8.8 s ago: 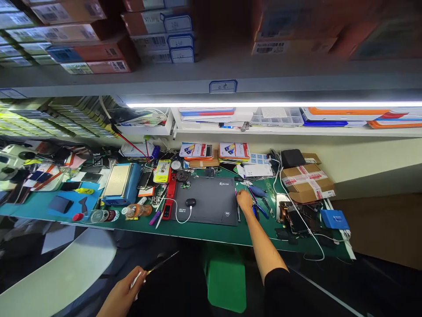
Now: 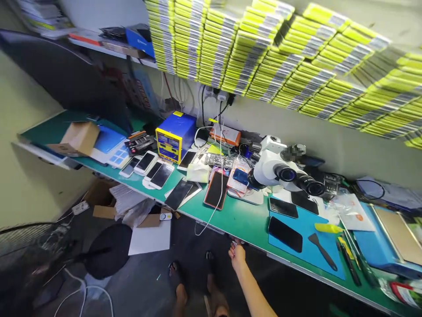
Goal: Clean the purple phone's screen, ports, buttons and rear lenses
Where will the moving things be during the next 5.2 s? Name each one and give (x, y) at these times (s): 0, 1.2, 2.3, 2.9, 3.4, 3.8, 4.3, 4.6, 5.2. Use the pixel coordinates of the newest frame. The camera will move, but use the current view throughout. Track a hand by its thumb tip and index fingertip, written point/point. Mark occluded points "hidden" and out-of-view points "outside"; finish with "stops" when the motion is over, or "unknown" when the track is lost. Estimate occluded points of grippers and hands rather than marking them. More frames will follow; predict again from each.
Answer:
small crumpled white wipe: (233, 244) hidden hidden hidden hidden hidden hidden (212, 252) (216, 254)
white packet with blue picture: hidden (226, 267) (224, 305) (225, 307) stops
right hand: (229, 230)/(228, 233) (214, 302)/(215, 303) (229, 304)/(234, 296) (208, 258)/(211, 248) (231, 269)/(236, 261) (229, 265)/(233, 258) (205, 251)/(209, 249) (204, 250)/(207, 249) (206, 247)/(209, 247)

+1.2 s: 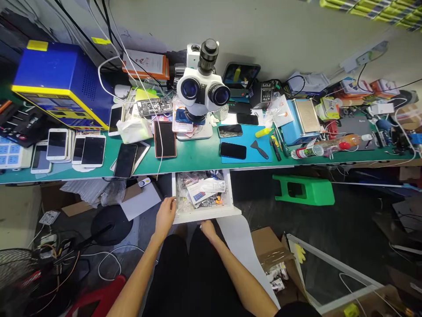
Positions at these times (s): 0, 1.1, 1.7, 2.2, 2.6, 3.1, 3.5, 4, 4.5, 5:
small crumpled white wipe: hidden hidden hidden hidden hidden hidden (188, 187) (191, 187) (204, 201) (210, 209)
white packet with blue picture: (200, 191) (203, 212) (204, 214) stops
left hand: (180, 202)/(176, 197) (195, 198)/(188, 192) (212, 208)/(208, 202) (196, 195)/(189, 189) (201, 194)/(195, 190) (196, 206)/(190, 199) (195, 210)/(190, 203) (191, 212)/(188, 207) (194, 211)/(186, 205) (194, 211)/(190, 208)
right hand: (195, 214)/(198, 214) (206, 209)/(210, 204) (183, 193)/(185, 185) (203, 191)/(206, 184) (200, 189)/(204, 183) (181, 190)/(185, 187) (180, 189)/(184, 187) (181, 187)/(184, 185) (194, 203)/(195, 205) (199, 211)/(200, 212)

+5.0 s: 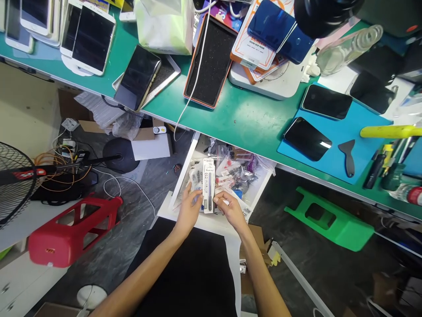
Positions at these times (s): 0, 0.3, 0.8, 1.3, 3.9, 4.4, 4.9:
narrow white carded tool packs: (208, 186) (214, 190) (220, 191) (217, 195) hidden hidden hidden
left hand: (204, 194)/(201, 188) (207, 199)/(206, 196) (215, 208)/(214, 205) (210, 204)/(207, 194) (225, 182)/(224, 173) (212, 182)/(213, 170) (230, 164)/(227, 156)
right hand: (211, 197)/(211, 197) (210, 203)/(210, 202) (207, 204)/(208, 200) (205, 204)/(206, 198) (237, 168)/(241, 168) unknown

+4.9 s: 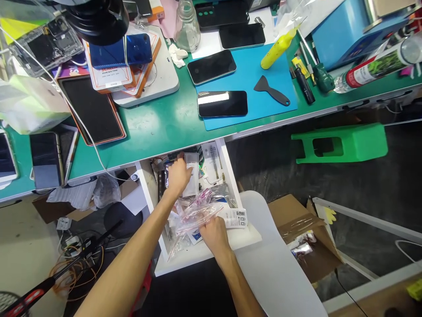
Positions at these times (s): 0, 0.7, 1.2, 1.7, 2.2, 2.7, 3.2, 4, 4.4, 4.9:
small crumpled white wipe: hidden hidden hidden hidden hidden hidden hidden hidden (221, 180) (247, 197)
clear plastic bag of parts: hidden (195, 216) (197, 199) (191, 199) (185, 200) stops
small white flat pouch: (191, 174) (169, 182) (176, 174) stops
left hand: (192, 165)/(186, 159) (162, 170)/(160, 169) (170, 169)/(163, 164) (229, 185)/(227, 176) (224, 188)/(223, 179) (224, 187)/(222, 178) (218, 173)/(217, 163) (204, 176)/(202, 167) (188, 177)/(192, 168) (208, 186)/(209, 173)

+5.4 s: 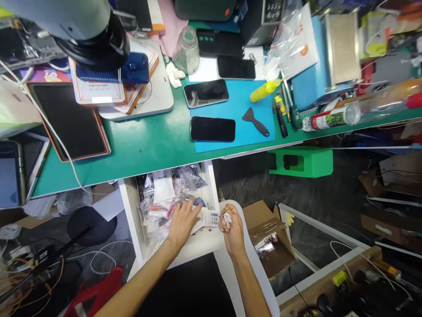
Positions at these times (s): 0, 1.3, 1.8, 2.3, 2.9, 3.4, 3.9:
small gold-coloured cleaning tool: hidden hidden (193, 195) (188, 172) (224, 154) (223, 143) hidden
small crumpled white wipe: (228, 219) (219, 213) (232, 195) (279, 125) (271, 113) stops
left hand: (198, 217)/(198, 205) (219, 230)/(213, 209) (221, 213)/(215, 217) (245, 159)/(237, 164) (351, 122)/(311, 129) (334, 121)/(302, 130) unknown
right hand: (225, 207)/(220, 208) (213, 213)/(210, 211) (238, 185)/(231, 183) (292, 111)/(288, 111) (294, 108)/(298, 104) (289, 112)/(294, 107) unknown

